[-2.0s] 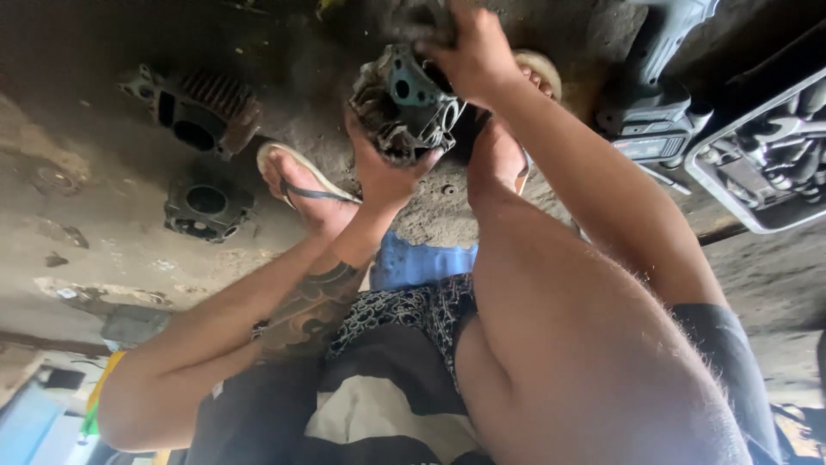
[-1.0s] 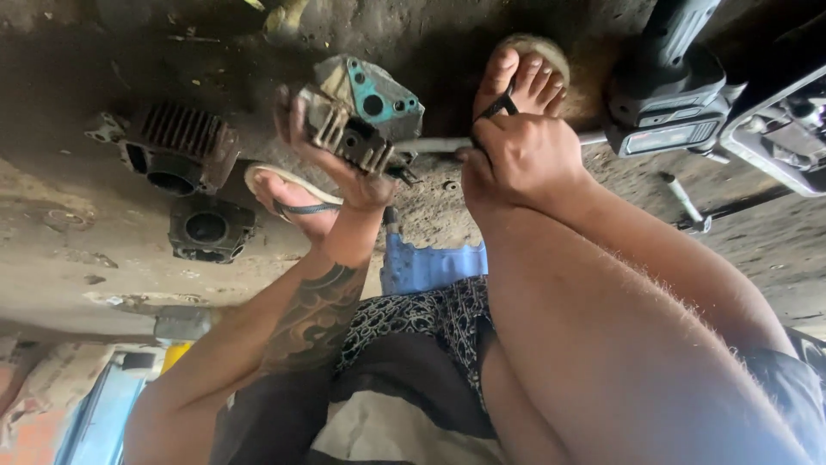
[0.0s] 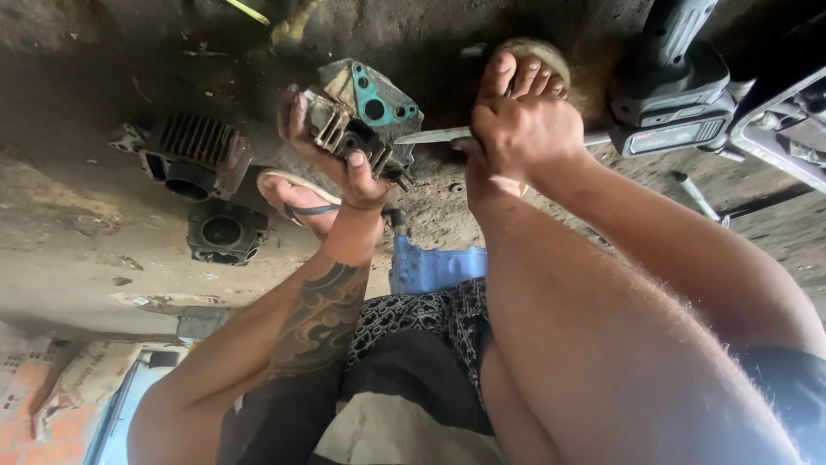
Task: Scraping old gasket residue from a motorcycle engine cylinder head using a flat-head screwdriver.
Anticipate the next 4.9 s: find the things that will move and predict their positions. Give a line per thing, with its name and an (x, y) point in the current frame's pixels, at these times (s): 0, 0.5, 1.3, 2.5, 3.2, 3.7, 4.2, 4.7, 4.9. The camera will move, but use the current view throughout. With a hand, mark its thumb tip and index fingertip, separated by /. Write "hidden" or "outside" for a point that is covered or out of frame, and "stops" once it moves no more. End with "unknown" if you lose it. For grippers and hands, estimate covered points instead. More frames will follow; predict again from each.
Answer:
flat metal scraping blade with yellow handle: (457, 133) (458, 114) (463, 133) (466, 128) (452, 139) (458, 122) (443, 135) (444, 140) (433, 130)
left hand: (348, 157)/(303, 99) (355, 151)/(309, 94) (373, 152)/(306, 98) (347, 158)/(307, 98) (345, 155)/(307, 96) (357, 150)/(315, 90) (354, 162)/(308, 102) (354, 159)/(311, 103) (348, 157)/(304, 100)
right hand: (460, 129)/(493, 97) (477, 87)/(495, 98) (475, 135)/(507, 130) (466, 122)/(494, 107) (455, 147)/(494, 136) (458, 125)/(499, 118) (444, 147)/(483, 126) (449, 140)/(485, 117) (458, 115)/(481, 122)

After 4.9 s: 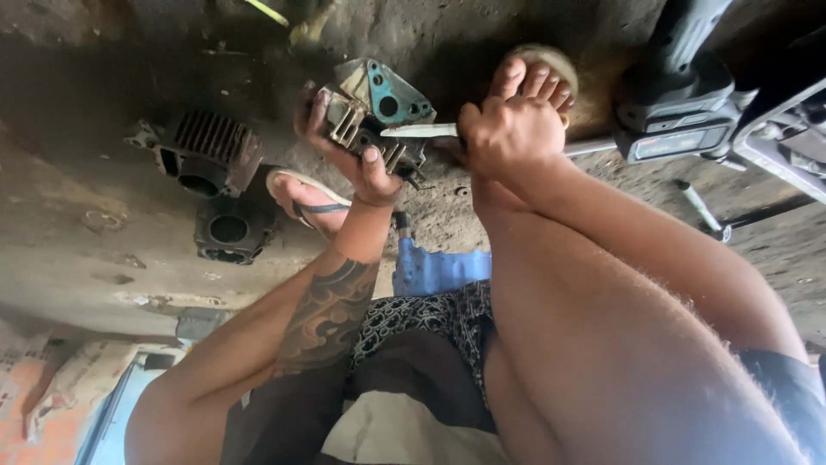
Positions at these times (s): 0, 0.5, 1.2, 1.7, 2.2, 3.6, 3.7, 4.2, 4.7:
metal cylinder head with teal gasket: (377, 119) (377, 118) (385, 118) (390, 121) (385, 117) (409, 117) stops
flat metal scraping blade with yellow handle: (447, 130) (461, 138) (457, 156) (472, 153) (459, 153) (459, 150) (462, 160) (467, 156) (463, 146)
left hand: (365, 154)/(323, 97) (375, 156)/(321, 97) (384, 190)/(331, 98) (390, 188)/(369, 120) (406, 189)/(379, 128) (457, 188)/(413, 133) (458, 190)/(416, 132) (462, 178)/(423, 131) (456, 189)/(407, 129)
right hand: (472, 116)/(494, 123) (469, 152)/(504, 141) (477, 160)/(512, 166) (490, 159)/(530, 165) (489, 156)/(500, 160) (497, 161)/(502, 166) (494, 160)/(503, 179) (497, 174)/(505, 185) (496, 169)/(505, 174)

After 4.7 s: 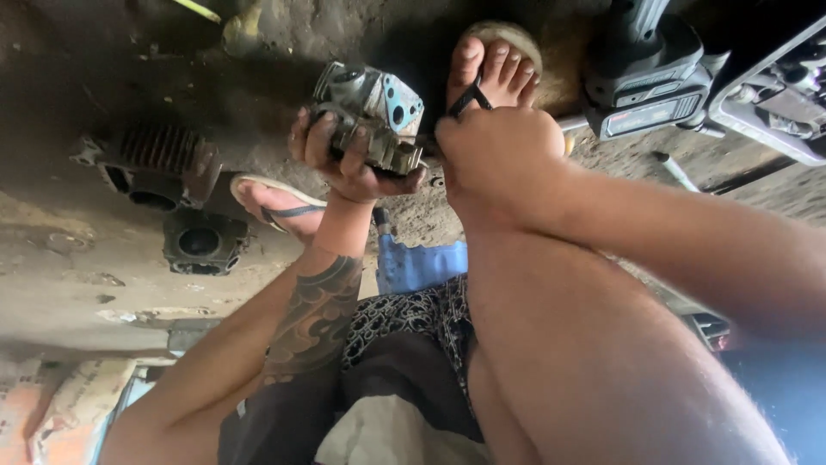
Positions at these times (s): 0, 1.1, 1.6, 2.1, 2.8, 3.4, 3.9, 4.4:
metal cylinder head with teal gasket: (369, 116) (362, 123) (368, 109) (376, 104) (400, 84) (404, 96) (397, 93) (397, 91)
flat metal scraping blade with yellow handle: (429, 139) (435, 148) (423, 121) (434, 122) (440, 105) (437, 104) (444, 105) (449, 118)
left hand: (425, 183)/(367, 126) (418, 190)/(359, 141) (416, 160)/(352, 108) (419, 148)/(379, 100) (434, 120)/(397, 42) (408, 118)/(402, 39) (403, 111)/(398, 41) (399, 110)/(393, 42)
right hand: (463, 160)/(473, 164) (477, 125)/(482, 123) (470, 89)/(479, 95) (477, 98)/(463, 58) (474, 97)/(491, 55) (474, 81)/(497, 28) (487, 84)/(501, 58) (497, 91)/(513, 41)

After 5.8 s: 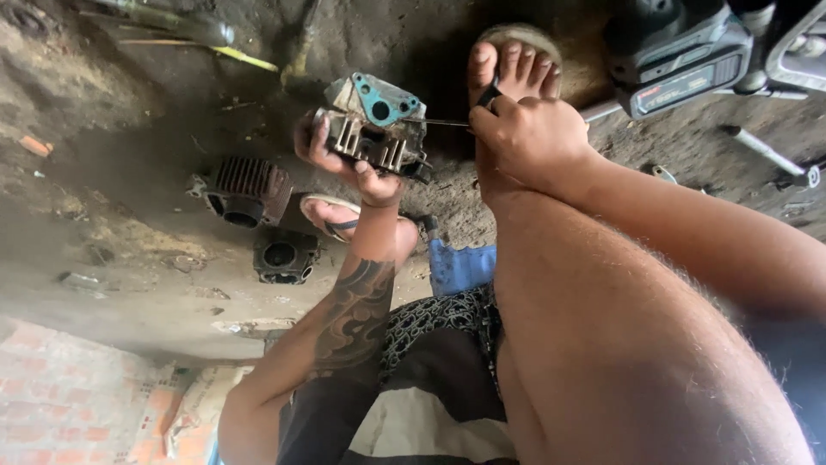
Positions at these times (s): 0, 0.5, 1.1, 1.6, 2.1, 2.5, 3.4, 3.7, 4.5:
metal cylinder head with teal gasket: (376, 125) (368, 132) (360, 127) (362, 132) (364, 134) (360, 129) (362, 130) (371, 125) (352, 261)
flat metal scraping blade with yellow handle: (456, 124) (445, 142) (445, 151) (448, 149) (445, 142) (445, 137) (449, 152) (541, 105) (561, 93)
left hand: (363, 164)/(324, 115) (343, 167)/(320, 122) (339, 170)/(301, 123) (342, 173)/(309, 127) (346, 175)/(317, 128) (355, 172)/(314, 128) (354, 170)/(311, 123) (374, 151)/(314, 108) (416, 332)/(285, 295)
right hand: (495, 126)/(488, 120) (472, 133)/(504, 54) (450, 154)/(468, 116) (452, 152)/(480, 158) (454, 148)/(470, 122) (457, 160)/(474, 165) (460, 152)/(478, 156) (535, 126)/(561, 135) (552, 120)/(560, 121)

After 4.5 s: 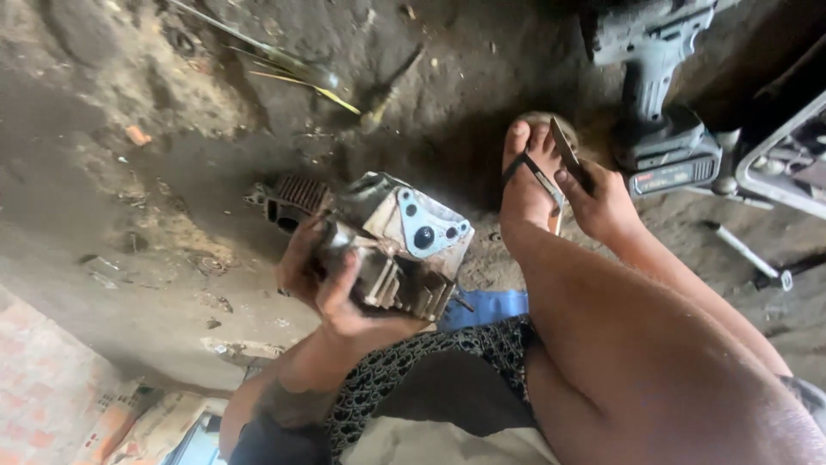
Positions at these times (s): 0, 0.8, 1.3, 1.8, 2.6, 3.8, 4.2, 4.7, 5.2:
metal cylinder head with teal gasket: (396, 248) (378, 245) (359, 243) (367, 235) (386, 235) (372, 222) (353, 231) (379, 204) (399, 205)
flat metal scraping blade with yellow handle: (570, 158) (486, 238) (485, 244) (479, 235) (472, 245) (473, 232) (468, 236) (476, 240) (473, 228)
left hand: (435, 322)/(345, 261) (354, 315)/(347, 324) (261, 297)/(283, 232) (337, 315)/(273, 278) (392, 262)/(347, 317) (457, 242)/(426, 283) (454, 250)/(410, 253) (443, 256)/(366, 227) (414, 258)/(342, 167)
right hand: (561, 178)/(567, 181) (510, 234)/(519, 219) (496, 256)/(525, 238) (504, 234)/(514, 214) (498, 248)/(513, 227) (501, 236)/(523, 220) (501, 233)/(517, 222) (502, 254)/(532, 241) (518, 207)/(524, 202)

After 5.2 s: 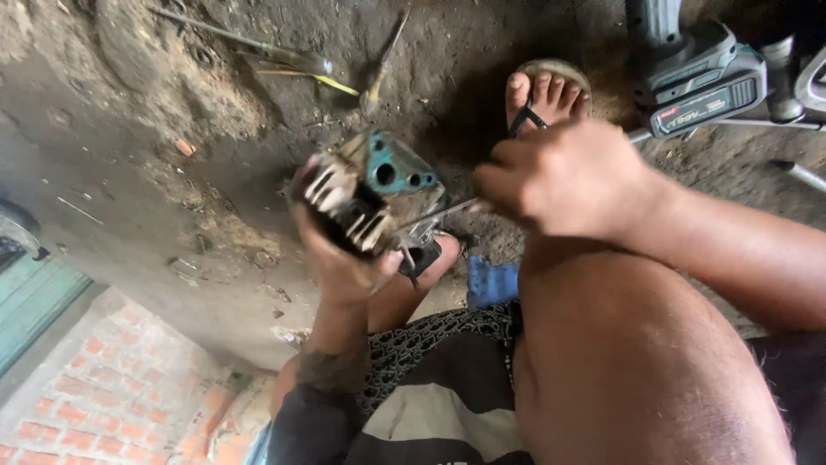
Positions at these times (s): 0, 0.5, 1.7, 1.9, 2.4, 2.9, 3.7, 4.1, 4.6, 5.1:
metal cylinder head with teal gasket: (369, 194) (400, 157) (382, 136) (384, 135) (382, 138) (387, 135) (393, 132) (392, 138) (388, 139) (385, 150)
flat metal scraping blade with yellow handle: (458, 207) (442, 128) (423, 115) (419, 119) (403, 113) (406, 111) (412, 111) (420, 118) (433, 127) (428, 116)
left hand: (388, 243)/(312, 163) (396, 166)/(369, 124) (344, 167)/(357, 127) (348, 168)/(359, 133) (349, 164)/(352, 130) (355, 167)/(357, 136) (362, 155)/(364, 134) (360, 161)/(364, 138) (349, 171)/(357, 139) (370, 169)/(372, 140)
right hand: (502, 181)/(509, 174) (461, 131)/(468, 125) (440, 125)/(450, 129) (435, 127)/(448, 128) (428, 121)/(431, 116) (429, 121)/(436, 117) (431, 122)/(447, 117) (435, 133)/(460, 140) (449, 136)/(478, 141) (442, 114)/(479, 108)

